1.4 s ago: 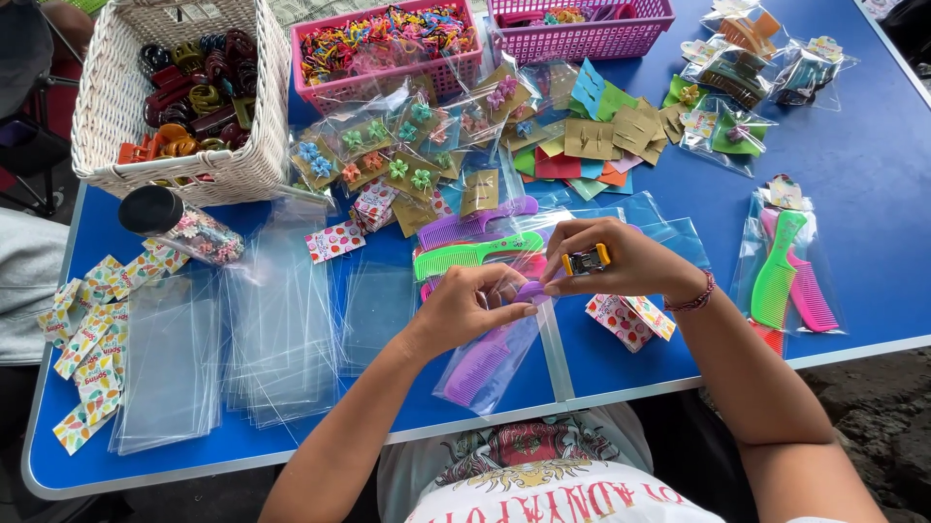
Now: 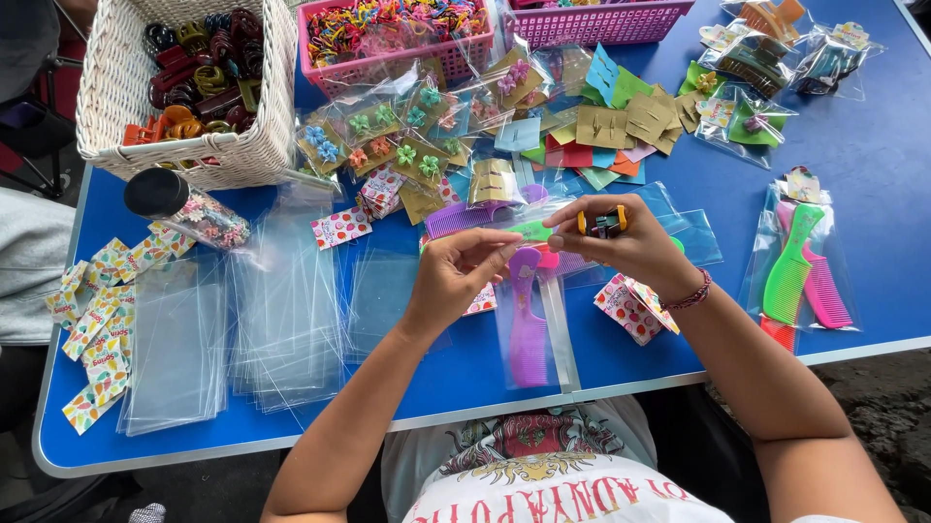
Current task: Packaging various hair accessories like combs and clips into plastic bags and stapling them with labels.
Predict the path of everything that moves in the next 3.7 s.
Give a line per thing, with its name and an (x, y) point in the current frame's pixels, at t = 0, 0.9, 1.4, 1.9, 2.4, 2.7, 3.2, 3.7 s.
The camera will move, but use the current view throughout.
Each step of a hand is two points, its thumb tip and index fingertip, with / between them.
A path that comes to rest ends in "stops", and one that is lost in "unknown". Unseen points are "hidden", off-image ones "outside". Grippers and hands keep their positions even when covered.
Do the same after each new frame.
purple comb in clear plastic bag: (527, 320) (526, 330) (525, 333) (524, 331) (516, 334) stops
small yellow and black stapler: (602, 221) (613, 217) (596, 227) (596, 223) (591, 227) (588, 228) (593, 228) (588, 234)
left hand: (513, 249)/(522, 233) (508, 255)/(521, 246) (513, 260)/(525, 251) (482, 240)/(516, 231) (522, 255)/(527, 243) (520, 252)/(524, 242) stops
right hand: (553, 245)/(548, 226) (574, 229)/(567, 221) (553, 257)/(554, 217) (557, 256)/(555, 216) (556, 260)/(552, 227) (549, 264)/(548, 230) (553, 255)/(549, 224) (551, 261)/(544, 238)

